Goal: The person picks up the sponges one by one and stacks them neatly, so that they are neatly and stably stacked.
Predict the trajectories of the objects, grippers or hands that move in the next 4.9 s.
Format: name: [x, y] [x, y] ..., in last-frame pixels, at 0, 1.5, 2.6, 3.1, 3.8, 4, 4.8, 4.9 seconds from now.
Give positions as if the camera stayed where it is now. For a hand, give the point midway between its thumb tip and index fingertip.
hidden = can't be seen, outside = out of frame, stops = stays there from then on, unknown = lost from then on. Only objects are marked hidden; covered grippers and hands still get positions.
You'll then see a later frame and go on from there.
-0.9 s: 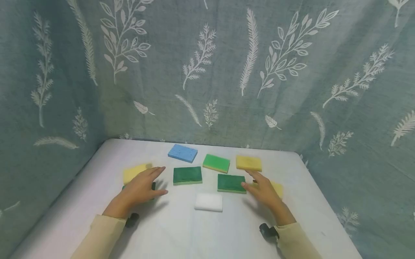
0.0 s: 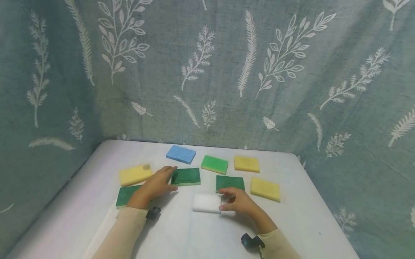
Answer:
dark green scouring sponge: [186, 176] [188, 182] [203, 187] [210, 194] [211, 196] stops
left hand: [173, 177] [174, 182] [189, 186] [195, 192] [196, 195] stops

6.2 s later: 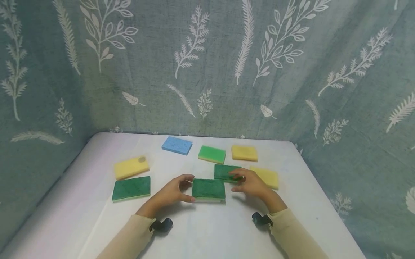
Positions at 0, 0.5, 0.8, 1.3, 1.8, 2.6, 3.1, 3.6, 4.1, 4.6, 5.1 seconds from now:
dark green scouring sponge: [228, 173] [228, 173] [228, 174] [230, 172] [230, 168] [224, 173] [217, 179] [212, 183] [210, 185] stops
right hand: [224, 181] [227, 175] [228, 176] [229, 172] [229, 170] [224, 176] [217, 182] [213, 186] [211, 188] stops

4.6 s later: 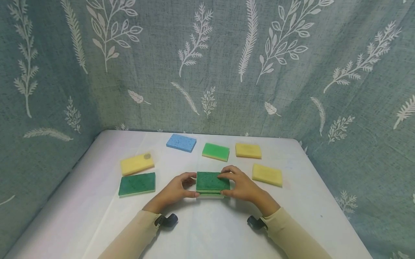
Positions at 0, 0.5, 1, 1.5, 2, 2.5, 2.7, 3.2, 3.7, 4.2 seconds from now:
plain yellow sponge: [267, 175] [267, 175] [267, 175] [267, 175] [267, 175] [267, 175] [267, 175] [264, 175] [262, 173] [256, 169]
right hand: [214, 185] [214, 186] [214, 186] [215, 185] [237, 178] [253, 174] [257, 174] [259, 177] [260, 174] [248, 171]

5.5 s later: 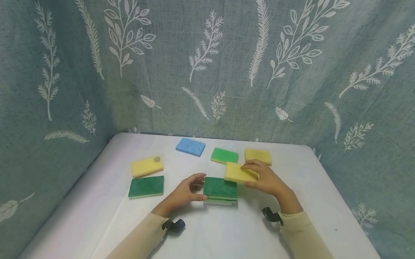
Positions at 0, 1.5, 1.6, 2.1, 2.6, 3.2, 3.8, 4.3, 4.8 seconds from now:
plain yellow sponge: [241, 173] [222, 184] [222, 184] [222, 184] [222, 184] [222, 184] [222, 188] stops
left hand: [202, 185] [202, 184] [202, 184] [202, 185] [201, 185] [202, 185] [185, 185] [156, 182] [145, 186]
right hand: [237, 175] [217, 186] [217, 186] [217, 187] [217, 187] [216, 186] [216, 188] [219, 187] [222, 186]

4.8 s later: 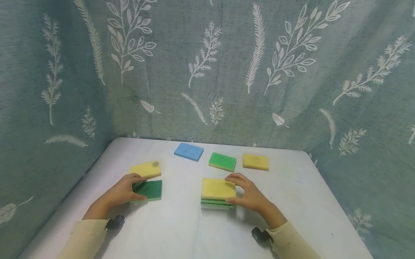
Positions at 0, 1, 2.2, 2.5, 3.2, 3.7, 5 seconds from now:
dark green scouring sponge: [147, 191] [156, 185] [184, 179] [190, 179] [205, 182] [212, 183] [219, 186]
left hand: [143, 189] [150, 187] [177, 179] [183, 179] [197, 181] [205, 183] [213, 185]
right hand: [219, 190] [221, 188] [222, 188] [222, 188] [223, 187] [224, 185] [226, 184]

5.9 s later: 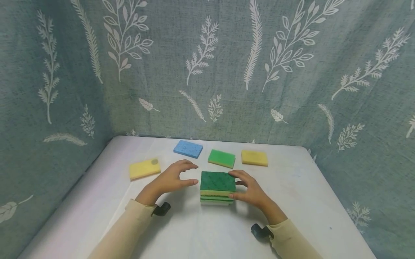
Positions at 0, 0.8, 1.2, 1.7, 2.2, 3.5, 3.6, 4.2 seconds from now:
yellow sponge with a gray spot: [145, 169] [145, 169] [145, 169] [145, 168] [144, 168] [156, 168] [157, 167] [174, 168]
left hand: [193, 174] [160, 163] [149, 164] [142, 166] [140, 169] [152, 165] [153, 165] [165, 167]

